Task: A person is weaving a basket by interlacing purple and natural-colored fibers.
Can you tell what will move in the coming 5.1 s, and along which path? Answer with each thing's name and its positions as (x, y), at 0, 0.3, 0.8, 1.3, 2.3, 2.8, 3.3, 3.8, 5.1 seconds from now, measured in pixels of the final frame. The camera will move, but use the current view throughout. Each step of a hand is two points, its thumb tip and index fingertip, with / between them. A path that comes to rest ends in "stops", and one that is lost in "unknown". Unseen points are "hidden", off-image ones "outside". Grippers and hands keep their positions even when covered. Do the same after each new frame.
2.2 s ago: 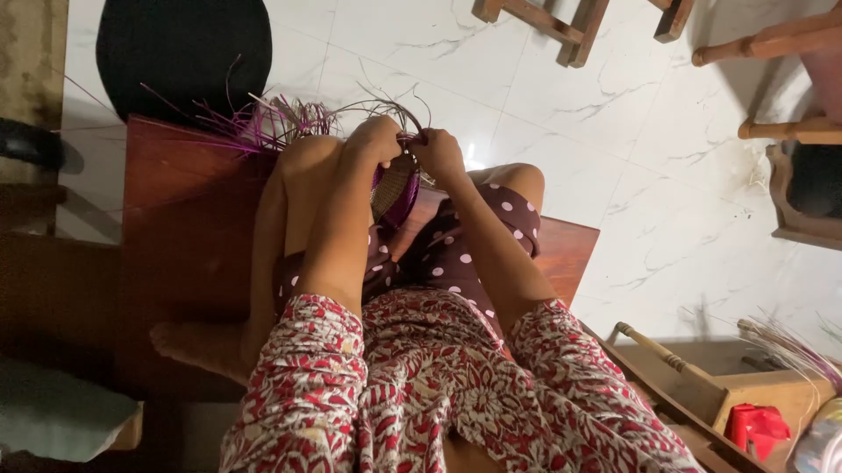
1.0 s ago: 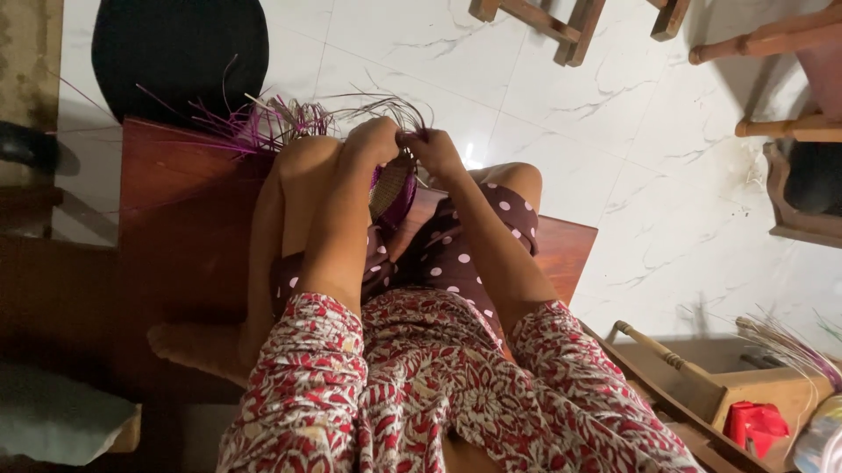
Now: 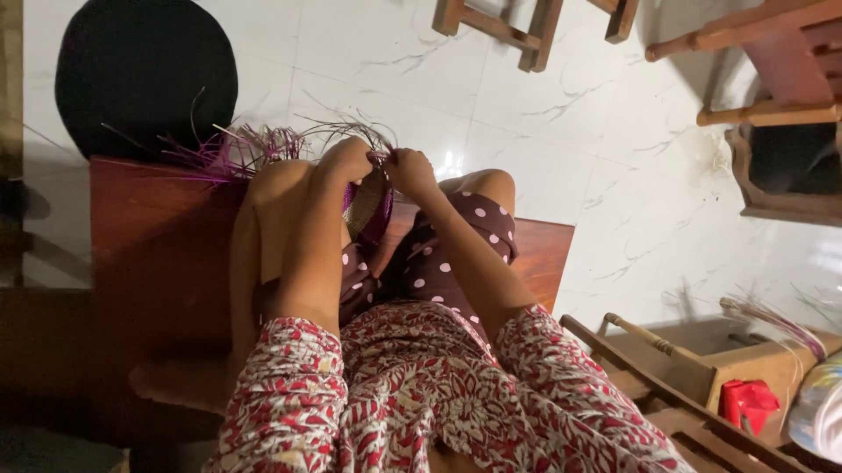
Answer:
left hand: (365, 167)/(365, 175) (364, 170)/(364, 172) (368, 166)/(367, 164) (369, 164)/(366, 161) (367, 164)/(365, 158) (368, 166)/(367, 164) (370, 164)/(368, 159) (371, 164)/(372, 166) (365, 142)/(371, 150)
right hand: (383, 166)/(388, 168) (372, 162)/(382, 167) (380, 150)/(383, 145) (381, 152)/(385, 146) (377, 153)/(383, 146) (386, 151)/(390, 145) (377, 153)/(381, 146) (381, 181)/(398, 181) (387, 142)/(401, 119)

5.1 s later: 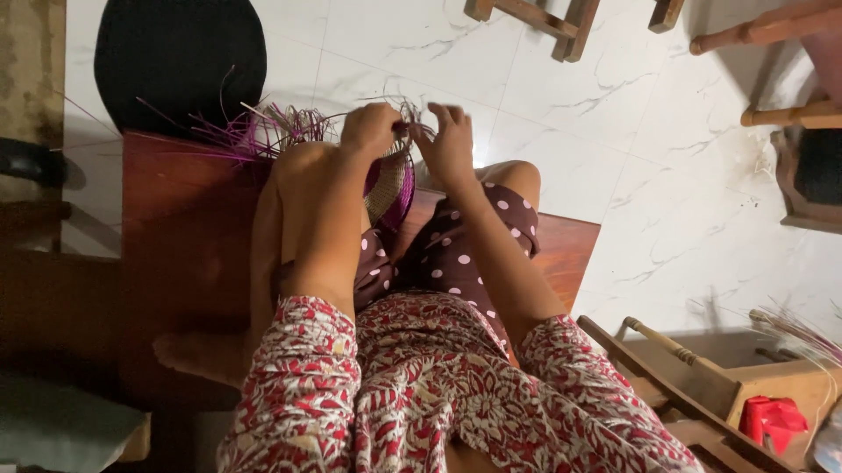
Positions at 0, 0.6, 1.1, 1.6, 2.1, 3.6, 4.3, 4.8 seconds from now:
left hand: (391, 129)/(397, 137) (394, 112)/(389, 118) (371, 77)/(380, 78) (380, 66)/(379, 58) (411, 137)/(410, 140) (389, 156)/(382, 144) (368, 114)/(371, 117) (405, 137)/(403, 142)
right hand: (414, 129)/(430, 107) (415, 167)/(425, 180) (420, 216)/(431, 220) (423, 220)/(421, 214) (414, 207)/(415, 203) (400, 157)/(400, 149) (411, 163)/(408, 148) (412, 161)/(408, 147)

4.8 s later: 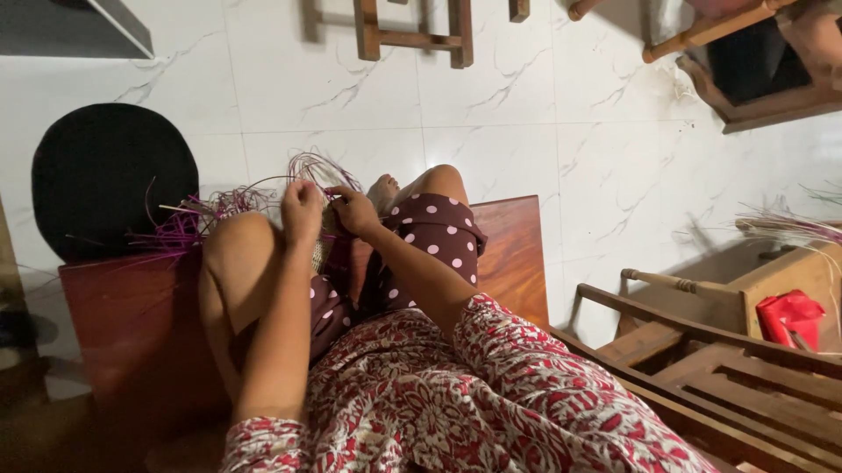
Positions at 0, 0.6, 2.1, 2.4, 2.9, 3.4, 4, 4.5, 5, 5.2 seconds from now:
partly woven purple and natural fiber basket: (326, 234) (329, 231) (324, 237) (323, 232) (325, 230) (330, 228) (325, 235) (317, 237) (318, 246) (311, 246)
left hand: (312, 181)/(314, 186) (305, 184)/(307, 183) (303, 192)/(304, 189) (286, 185)/(289, 177) (288, 190)/(294, 178) (315, 186)/(319, 177) (330, 164)/(332, 175) (325, 174)/(320, 156) (323, 220)/(329, 215) (321, 236)/(328, 217)
right hand: (332, 199)/(325, 188) (332, 201)/(326, 190) (332, 191)/(332, 196) (323, 197)/(327, 195) (333, 198)/(315, 191) (327, 177)/(327, 178) (331, 192)/(327, 186) (324, 194)/(327, 189) (326, 216)/(338, 215) (332, 209)/(337, 207)

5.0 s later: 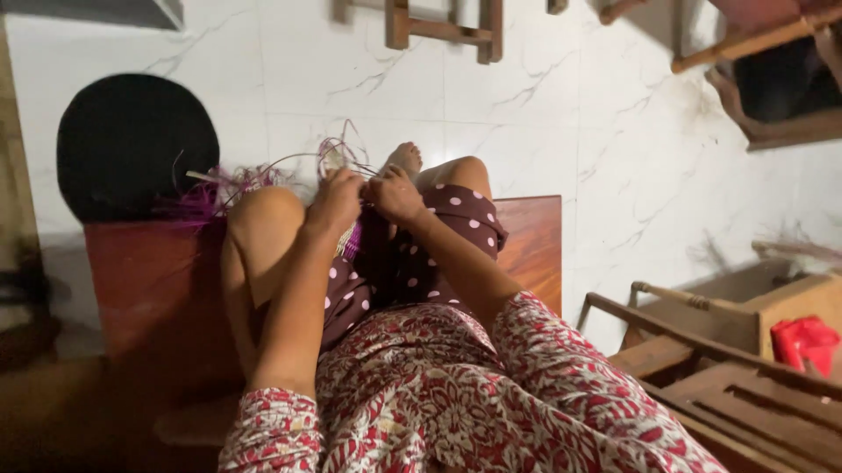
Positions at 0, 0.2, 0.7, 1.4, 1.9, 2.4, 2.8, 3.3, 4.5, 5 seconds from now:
partly woven purple and natural fiber basket: (349, 221) (342, 220) (350, 207) (351, 203) (353, 205) (349, 199) (345, 201) (344, 202) (355, 214) (359, 217)
left hand: (357, 195)/(362, 191) (354, 210)/(362, 192) (370, 215)/(373, 208) (370, 210)/(376, 194) (373, 210)/(372, 202) (373, 211)/(370, 213) (372, 210)/(371, 212) (370, 212)/(371, 209) (350, 163)/(347, 168) (363, 156)/(349, 166)
right hand: (359, 192)/(371, 193) (365, 185)/(370, 185) (363, 168)/(362, 163) (377, 184)/(370, 182) (370, 160)/(365, 157) (344, 158)/(348, 154) (358, 159)/(360, 157) (346, 161)/(350, 160) (360, 167)/(354, 170) (351, 172)/(357, 169)

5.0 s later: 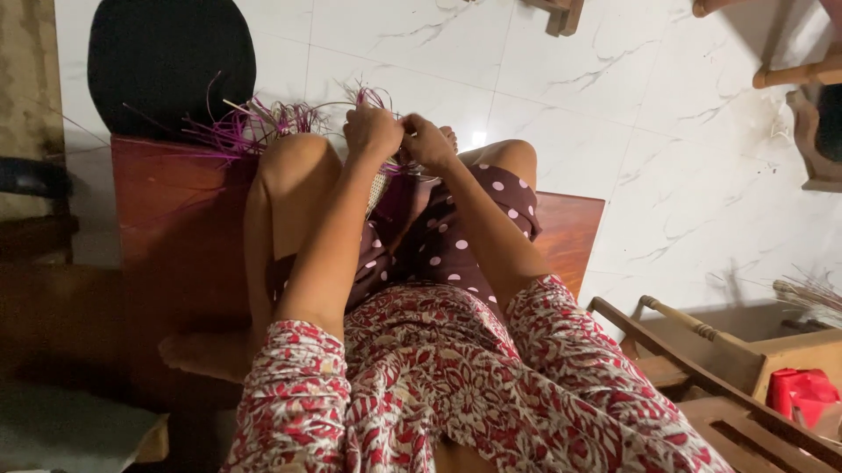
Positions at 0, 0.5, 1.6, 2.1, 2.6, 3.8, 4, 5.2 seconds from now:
left hand: (405, 118)/(387, 126) (454, 109)/(461, 110) (407, 111)/(402, 122) (389, 123)/(389, 124) (411, 113)/(407, 114) (434, 88)/(429, 97) (423, 73)/(415, 87) (370, 107)/(369, 106)

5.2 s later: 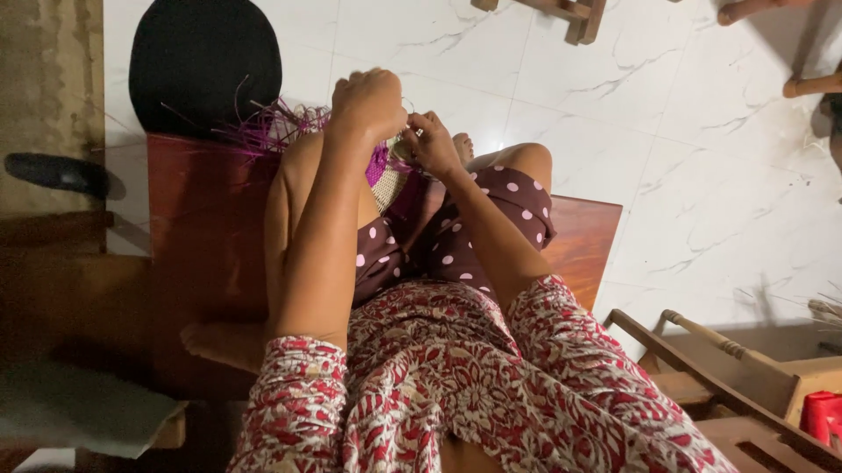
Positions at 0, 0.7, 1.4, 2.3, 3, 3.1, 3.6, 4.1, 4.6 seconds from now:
left hand: (388, 107)/(387, 108) (358, 127)/(359, 133) (366, 144)/(367, 146) (389, 138)/(376, 139) (377, 137)/(369, 142) (378, 134)/(369, 139) (384, 136)/(375, 141) stops
right hand: (404, 129)/(401, 124) (373, 142)/(375, 140) (384, 130)/(385, 134) (413, 130)/(411, 127) (412, 135)/(405, 127) (412, 137)/(405, 128) (416, 147)/(414, 139) (417, 148)/(412, 139) (396, 165)/(394, 160)

